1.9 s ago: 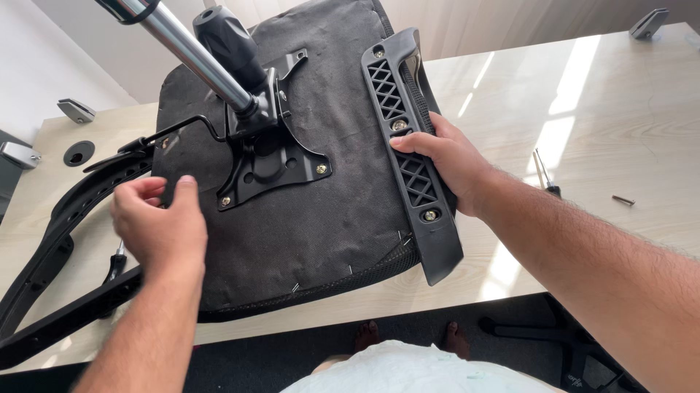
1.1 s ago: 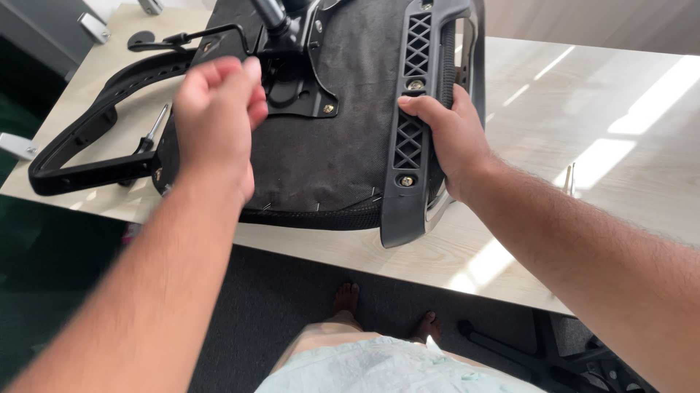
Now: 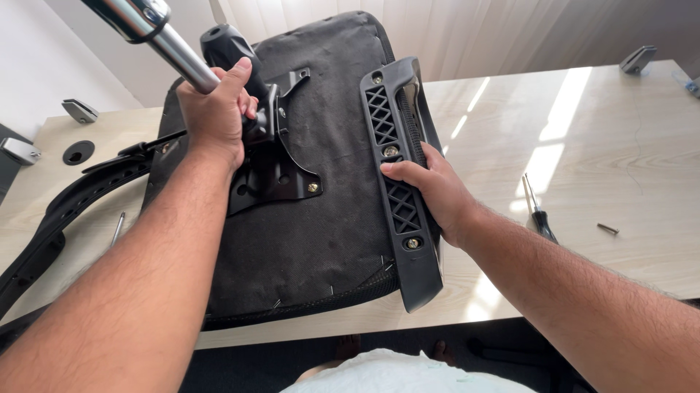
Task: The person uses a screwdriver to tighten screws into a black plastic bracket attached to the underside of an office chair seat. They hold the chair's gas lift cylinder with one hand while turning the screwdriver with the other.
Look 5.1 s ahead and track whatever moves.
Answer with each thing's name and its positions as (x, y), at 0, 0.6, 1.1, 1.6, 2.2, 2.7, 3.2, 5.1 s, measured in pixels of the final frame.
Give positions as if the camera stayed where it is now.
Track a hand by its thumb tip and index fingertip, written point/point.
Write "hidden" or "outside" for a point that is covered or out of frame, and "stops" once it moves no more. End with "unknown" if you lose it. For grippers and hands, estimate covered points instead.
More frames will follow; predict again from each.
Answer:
black-handled screwdriver: (538, 215) (538, 215) (542, 216) (528, 24) (339, 43) (331, 59) (317, 64) (316, 77)
left hand: (247, 61)/(232, 90) (238, 64)/(227, 83) (230, 65)/(228, 90) (228, 60)/(226, 85) (229, 65)/(230, 88) stops
right hand: (387, 165)/(393, 158) (508, 198)/(528, 182) (544, 237)/(560, 238) (564, 14)/(580, 17) (384, 16)/(398, 6) (376, 29)/(390, 20) (338, 57)/outside (316, 56)/outside

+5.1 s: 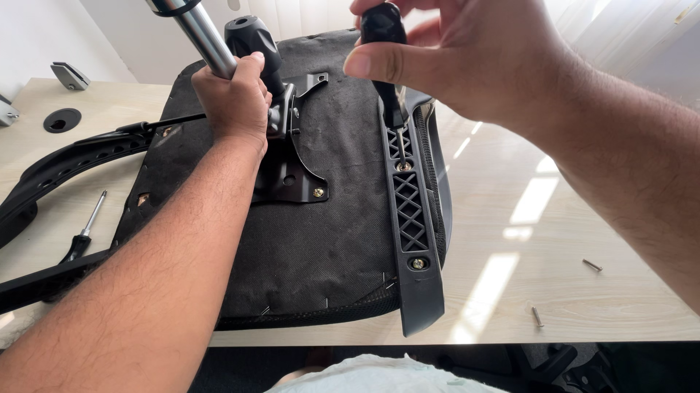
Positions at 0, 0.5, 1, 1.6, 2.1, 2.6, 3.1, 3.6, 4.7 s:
black-handled screwdriver: (389, 93) (396, 83) (383, 107) (405, 82) (411, 78) (404, 79) (411, 78) (409, 79) (406, 76)
right hand: (361, 65)/(364, 6) (371, 34)/(362, 29) (367, 84)/(360, 46) (398, 30)/outside (409, 38)/(399, 16) (402, 24)/(386, 6) (431, 10)/(421, 20) (415, 24)/(399, 14) (388, 45)/outside

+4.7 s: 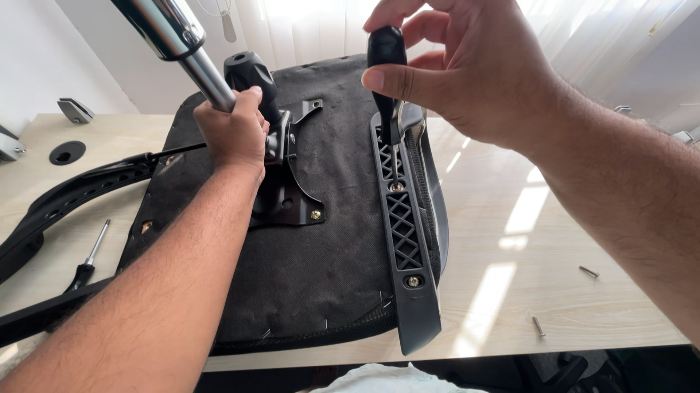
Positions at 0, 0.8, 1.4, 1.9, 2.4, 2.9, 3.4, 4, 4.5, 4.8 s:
black-handled screwdriver: (388, 107) (392, 105) (387, 106) (392, 116) (410, 111) (385, 115) (383, 111) (390, 108) (398, 112) (398, 101)
brass-colored bracket screw: (396, 187) (400, 178) (402, 171) (400, 174) stops
right hand: (370, 80)/(376, 27) (387, 66)/(366, 39) (377, 73)/(354, 36) (371, 94)/(364, 37) (386, 82)/(404, 45) (375, 94)/(375, 53) (371, 78)/(359, 32) (395, 68)/(376, 43) (379, 83)/(384, 41) (396, 54)/(392, 18)

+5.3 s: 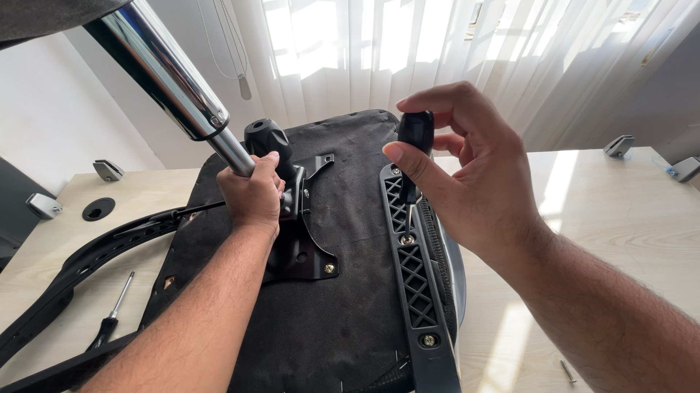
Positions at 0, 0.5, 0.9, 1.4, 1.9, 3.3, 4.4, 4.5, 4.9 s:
black-handled screwdriver: (411, 177) (397, 171) (396, 182) (402, 183) (407, 176) (405, 180) (403, 180) (402, 177) (410, 176)
right hand: (389, 149)/(407, 108) (367, 172)/(380, 122) (387, 163)/(373, 121) (369, 167)/(379, 128) (404, 143)/(390, 116) (376, 189)/(386, 130) (388, 149)/(388, 114) (407, 145)/(396, 111) (388, 143)/(397, 107)

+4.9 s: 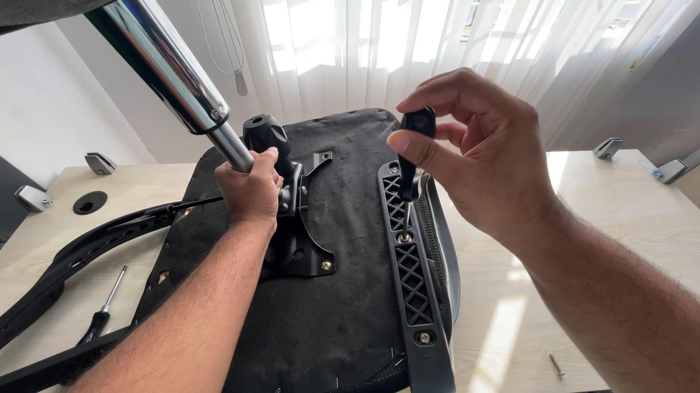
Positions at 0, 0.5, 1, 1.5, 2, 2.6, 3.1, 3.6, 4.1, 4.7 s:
right hand: (388, 138)/(398, 101) (394, 134)/(408, 99) (385, 148)/(404, 101) (379, 162)/(392, 121) (392, 141)/(394, 91) (415, 131)/(406, 82) (430, 128)/(395, 130) (401, 131)/(411, 98) (395, 146)/(407, 101) (386, 153)/(396, 119)

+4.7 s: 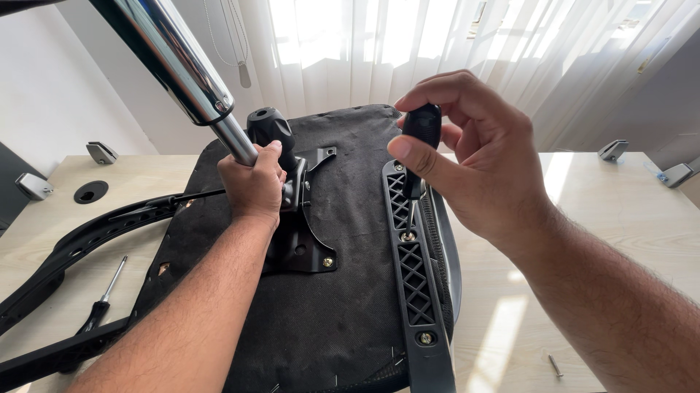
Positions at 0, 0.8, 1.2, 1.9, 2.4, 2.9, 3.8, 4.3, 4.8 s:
black-handled screwdriver: (415, 170) (422, 163) (418, 161) (421, 165) (424, 163) (421, 160) (415, 162) (429, 163) (416, 163)
right hand: (393, 150)/(404, 114) (405, 124)/(428, 96) (427, 111)/(414, 88) (408, 137)/(415, 90) (417, 130)/(416, 90) (427, 125)/(425, 91) (418, 130)/(410, 91) (412, 132)/(430, 93) (433, 133)/(418, 103)

